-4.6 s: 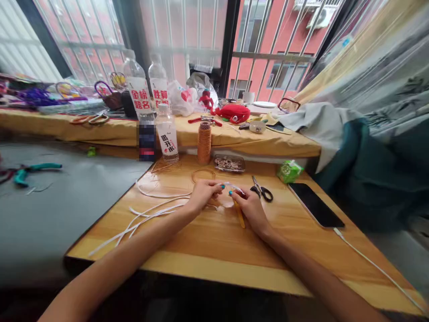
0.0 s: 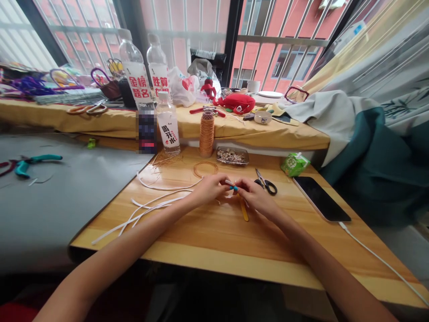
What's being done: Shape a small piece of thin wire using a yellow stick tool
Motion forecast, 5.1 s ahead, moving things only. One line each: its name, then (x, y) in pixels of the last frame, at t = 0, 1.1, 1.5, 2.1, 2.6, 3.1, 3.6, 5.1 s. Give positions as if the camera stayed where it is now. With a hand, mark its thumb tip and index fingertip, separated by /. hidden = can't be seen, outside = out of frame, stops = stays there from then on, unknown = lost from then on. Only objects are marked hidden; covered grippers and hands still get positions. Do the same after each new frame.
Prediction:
short white wire strip: (233, 186) (234, 184) (234, 187) (235, 187) (238, 187) (236, 182) (234, 183) (241, 189)

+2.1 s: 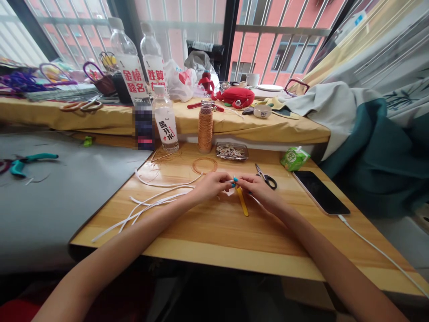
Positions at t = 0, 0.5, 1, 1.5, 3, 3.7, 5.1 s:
left hand: (233, 184)/(234, 187) (230, 182)/(231, 185) (235, 182)/(234, 183) (231, 181)/(234, 182) (234, 179)/(235, 179) stops
right hand: (236, 179)/(237, 188) (239, 182)/(235, 189) (239, 176)/(239, 184) (235, 182)/(234, 186) (237, 178)/(234, 180) (235, 178)/(229, 176) (236, 176)/(235, 179)

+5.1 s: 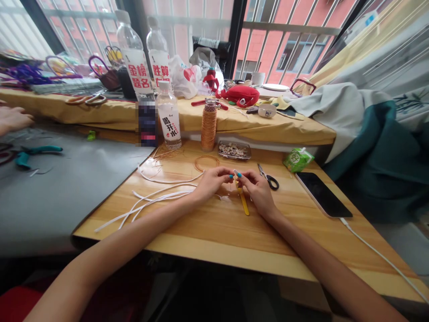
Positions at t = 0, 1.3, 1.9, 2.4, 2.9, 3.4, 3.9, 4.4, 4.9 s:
short white wire strip: (235, 175) (234, 182) (236, 183) (240, 185) (242, 184) (244, 186) (236, 180) (233, 178) (234, 189)
left hand: (233, 178)/(237, 175) (235, 179)/(235, 177) (237, 179)/(235, 178) (231, 184)/(237, 185) (231, 184)/(238, 189) (232, 188)/(241, 194) (226, 176)/(232, 178) (232, 175)/(231, 180) (233, 181)/(233, 183)
right hand: (239, 175)/(237, 178) (236, 180)/(233, 177) (238, 181)/(234, 177) (245, 174)/(243, 173) (249, 173)/(247, 173) (246, 175)/(244, 175) (250, 170)/(250, 170) (238, 177)/(234, 172) (235, 179)/(234, 178)

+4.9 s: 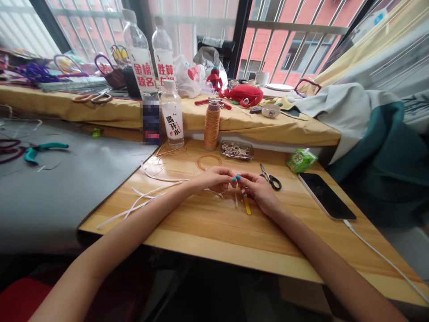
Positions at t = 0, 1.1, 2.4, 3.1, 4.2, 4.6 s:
short white wire strip: (236, 188) (233, 179) (237, 175) (229, 159) (225, 159) (224, 160)
black-handled scissors: (269, 178) (269, 178) (269, 178) (267, 178) (245, 177) (244, 179)
left hand: (236, 180)/(236, 182) (233, 167)/(229, 175) (237, 169)/(240, 171) (230, 166)/(225, 165) (219, 157)/(227, 157) (220, 160)/(228, 160)
right hand: (238, 178)/(236, 177) (235, 181)/(240, 192) (242, 178)/(245, 190) (268, 180)/(271, 177) (246, 184)/(237, 175) (244, 185)/(235, 178)

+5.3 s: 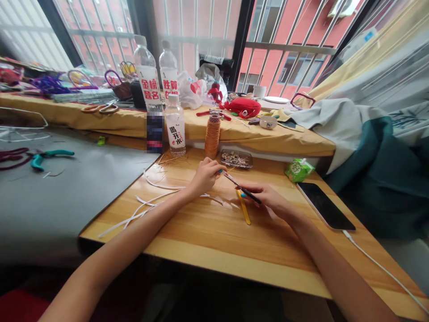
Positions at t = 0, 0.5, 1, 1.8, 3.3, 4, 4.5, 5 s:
short white wire strip: (223, 172) (226, 172) (227, 175) (226, 167) (244, 187) (243, 195) (240, 185) (238, 182)
black-handled scissors: (242, 189) (248, 187) (244, 189) (252, 181) stops
left hand: (221, 171)/(227, 172) (220, 170)/(225, 169) (221, 171)/(226, 173) (224, 168)/(224, 168) (232, 183)/(234, 182) (231, 191)/(226, 191) (228, 188)/(227, 191) (225, 185)/(227, 189)
right hand: (244, 196)/(235, 190) (243, 192)/(238, 186) (242, 194)/(235, 191) (255, 180)/(254, 175) (251, 181)/(247, 172) (248, 180)/(247, 182) (251, 180)/(249, 179) (256, 177)/(256, 171)

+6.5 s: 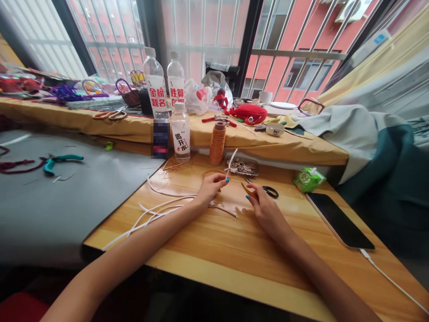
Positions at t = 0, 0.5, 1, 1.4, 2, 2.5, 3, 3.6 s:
short white wire strip: (231, 163) (233, 165) (239, 165) (237, 165) (236, 167) (243, 171) (246, 171) (246, 174)
yellow stick tool (tweezers): (247, 190) (242, 191) (241, 193) (241, 193) (240, 193) (241, 197) stops
left hand: (231, 181)/(230, 180) (233, 183)/(235, 180) (236, 185)/(240, 183) (236, 185)/(239, 181) (236, 187)/(239, 184) (240, 193)/(242, 190) (241, 194)/(243, 192) (242, 196)/(242, 196)
right hand: (250, 196)/(245, 187) (248, 197)/(243, 189) (246, 199)/(242, 186) (251, 199)/(241, 189) (253, 199)/(241, 188) (252, 199)/(244, 195) (250, 201)/(247, 205) (245, 198)/(245, 196)

